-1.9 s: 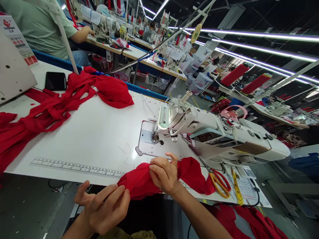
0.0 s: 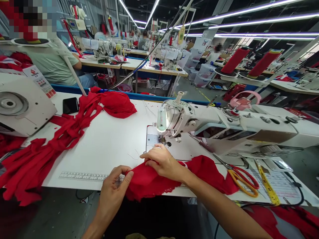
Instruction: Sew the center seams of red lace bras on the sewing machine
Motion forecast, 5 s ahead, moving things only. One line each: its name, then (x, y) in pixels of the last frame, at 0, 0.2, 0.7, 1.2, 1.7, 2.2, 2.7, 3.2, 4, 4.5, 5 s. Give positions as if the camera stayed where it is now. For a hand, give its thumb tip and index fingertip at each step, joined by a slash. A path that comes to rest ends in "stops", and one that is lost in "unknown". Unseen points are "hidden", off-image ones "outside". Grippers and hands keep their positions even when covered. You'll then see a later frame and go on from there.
left hand: (133, 171)/(132, 177) (129, 172)/(129, 177) (123, 173)/(122, 179) (117, 179)/(115, 183) (142, 161)/(145, 164) (143, 162)/(145, 163) (146, 163)/(147, 166) (148, 163)/(150, 167) (155, 163)/(153, 172) (158, 169)/(159, 177) (153, 160)/(155, 166)
right hand: (148, 160)/(141, 160) (149, 158)/(145, 161) (152, 156)/(150, 160) (154, 155)/(153, 159) (161, 153)/(156, 153) (158, 167)/(157, 164) (163, 163)/(159, 162) (161, 165)/(158, 165) (165, 168)/(157, 171) (165, 167)/(159, 170) (172, 166)/(165, 163)

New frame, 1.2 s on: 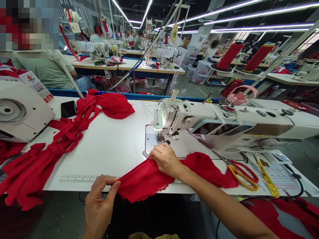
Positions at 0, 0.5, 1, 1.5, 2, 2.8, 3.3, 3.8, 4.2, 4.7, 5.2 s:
left hand: (116, 180)/(114, 184) (141, 161)/(143, 164) (141, 161)/(144, 163) (144, 163)/(146, 166) (147, 163)/(149, 167) (153, 163)/(151, 171) (157, 168)/(158, 176) (151, 159)/(154, 165) (154, 159)/(155, 159) (157, 164)/(159, 165) (164, 163)/(162, 170)
right hand: (152, 154)/(151, 159) (159, 152)/(154, 152) (157, 166)/(155, 163) (161, 162)/(158, 161) (159, 164)/(156, 164) (163, 167)/(156, 170) (163, 165)/(158, 169) (170, 164)/(163, 161) (166, 163)/(162, 160) (170, 161)/(168, 164) (172, 161)/(170, 164)

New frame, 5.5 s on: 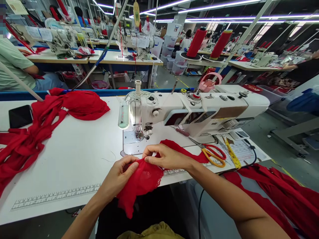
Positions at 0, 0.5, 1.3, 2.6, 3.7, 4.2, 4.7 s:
red lace bra: (154, 170) (152, 172) (155, 166) (154, 162) (152, 163) (152, 164) (86, 161)
small thread snips with dark red handle: (182, 132) (182, 132) (182, 132) hidden (167, 133) (169, 132) (176, 127)
left hand: (140, 162)/(142, 165) (144, 164)/(143, 168) (144, 159)/(144, 156) (134, 154)/(134, 157) (133, 157)/(133, 157) (135, 163)/(137, 160) (57, 135)/(65, 129)

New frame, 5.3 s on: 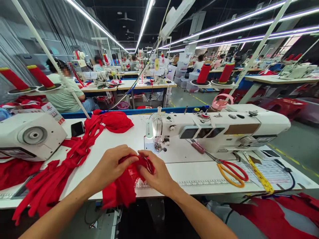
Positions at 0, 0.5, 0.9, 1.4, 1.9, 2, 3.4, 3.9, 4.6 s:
red lace bra: (125, 181) (138, 181) (143, 178) (149, 172) (149, 171) (149, 170) (152, 168) (153, 167) (153, 173)
left hand: (137, 156)/(138, 159) (141, 161)/(143, 168) (148, 163)/(147, 170) (141, 173)/(146, 177) (145, 177)/(150, 176) (145, 178)/(150, 179) (150, 174)/(154, 174) (150, 172)/(155, 171) (153, 176)/(148, 181)
right hand: (141, 166)/(139, 154) (149, 163)/(148, 167) (153, 166)/(152, 168) (161, 171)/(155, 171) (162, 177)/(157, 180) (162, 175)/(158, 175) (160, 166)/(165, 174) (156, 174)/(161, 173) (169, 156)/(174, 164)

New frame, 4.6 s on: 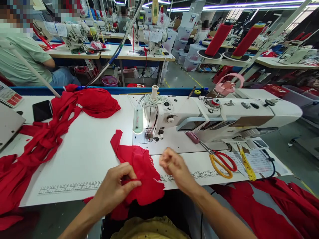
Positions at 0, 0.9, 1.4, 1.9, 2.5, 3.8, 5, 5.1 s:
red lace bra: (141, 174) (138, 171) (138, 170) (138, 169) (137, 171) (126, 168) (123, 167) (122, 168)
left hand: (140, 178)/(133, 184) (139, 171)/(138, 175) (137, 172)/(140, 174) (134, 175)/(141, 176) (136, 176)/(137, 168) (132, 164)/(133, 167) (99, 160)/(106, 158) (101, 160)/(107, 162)
right hand: (161, 156)/(166, 164) (149, 174)/(145, 178) (146, 175)/(146, 179) (148, 172)/(144, 177) (142, 179)/(144, 180) (138, 166)/(138, 169) (147, 162)/(145, 166) (145, 163)/(143, 165)

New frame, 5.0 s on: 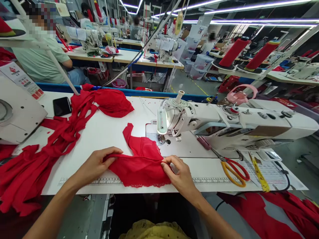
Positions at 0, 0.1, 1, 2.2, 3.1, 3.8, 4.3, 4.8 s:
left hand: (119, 156)/(123, 155) (122, 155)/(125, 159) (129, 162)/(132, 163) (131, 171)/(133, 172) (129, 160)/(131, 162) (127, 172)/(131, 179) (124, 173)/(131, 177) (123, 180)/(131, 186)
right hand: (164, 162)/(162, 165) (162, 162)/(160, 164) (145, 160)/(141, 161) (161, 162)/(159, 164) (146, 157)/(142, 158) (152, 161)/(148, 166) (148, 163)/(145, 167) (152, 165)/(145, 167)

